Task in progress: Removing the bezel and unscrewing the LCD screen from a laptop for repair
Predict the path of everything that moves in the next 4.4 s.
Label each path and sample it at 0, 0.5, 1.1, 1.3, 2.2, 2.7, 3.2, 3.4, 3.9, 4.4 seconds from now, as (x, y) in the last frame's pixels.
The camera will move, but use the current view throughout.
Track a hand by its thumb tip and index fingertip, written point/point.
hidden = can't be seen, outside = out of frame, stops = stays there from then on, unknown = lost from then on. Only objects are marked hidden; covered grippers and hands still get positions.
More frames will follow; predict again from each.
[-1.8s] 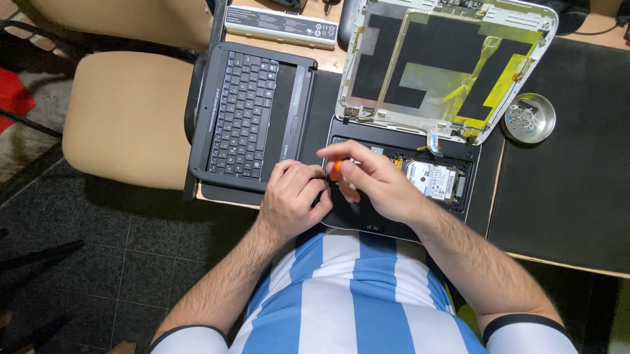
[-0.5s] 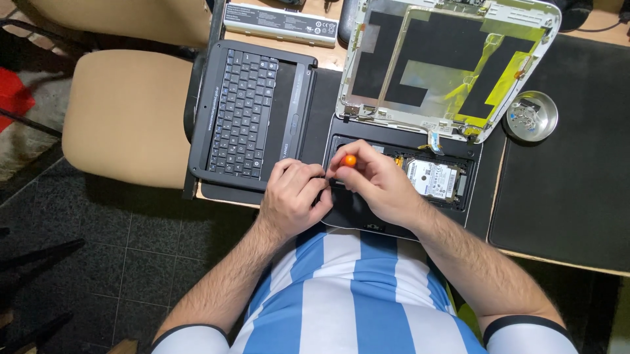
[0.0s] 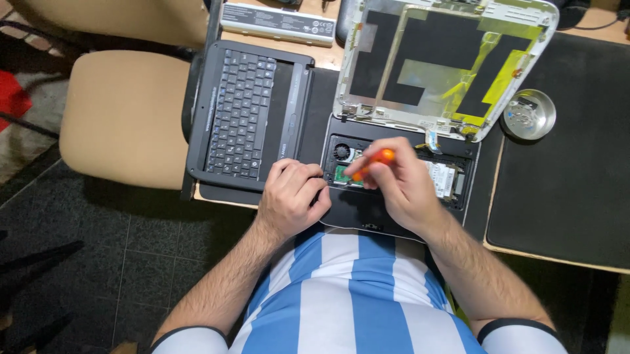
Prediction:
orange-handled screwdriver: (368, 167) (597, 141) (591, 129) (489, 143) (356, 117) (353, 124) (347, 122) (348, 119) (351, 114) (349, 121)
right hand: (372, 165)/(366, 156) (577, 125)/(568, 131) (565, 113)/(557, 120) (460, 135)/(457, 139) (345, 125)/(355, 101) (345, 129)/(346, 114) (332, 123)/(335, 105) (337, 124)/(322, 98) (342, 124)/(350, 98) (342, 118)/(344, 113)

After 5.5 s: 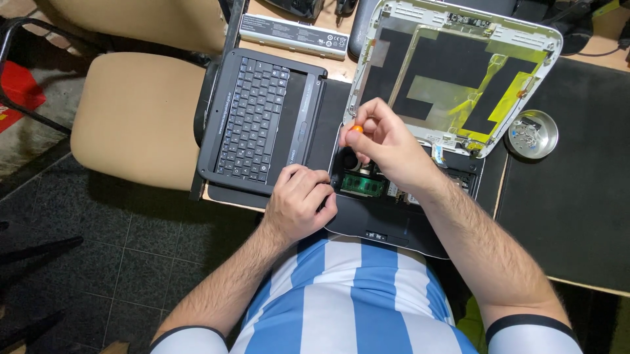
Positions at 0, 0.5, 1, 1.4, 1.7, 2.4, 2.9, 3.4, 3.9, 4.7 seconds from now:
orange-handled screwdriver: (355, 132) (351, 132) (353, 129) (359, 125) (362, 122) (373, 126) (562, 166) (604, 134) (599, 177) (539, 209)
left hand: (333, 190)/(329, 193) (332, 190)/(329, 193) (333, 190)/(329, 192) (333, 190)/(329, 192) (333, 190)/(329, 192) (333, 189)/(329, 192) (333, 189)/(330, 191) (333, 190)/(331, 192) (351, 189)/(346, 159) (359, 182)/(344, 151)
right hand: (349, 131)/(352, 123) (354, 126)/(347, 126) (356, 125)/(348, 120) (352, 130)/(348, 116) (362, 121)/(352, 115) (384, 123)/(370, 115) (585, 164)/(573, 159) (585, 120)/(579, 127) (590, 168)/(563, 163) (537, 208)/(506, 201)

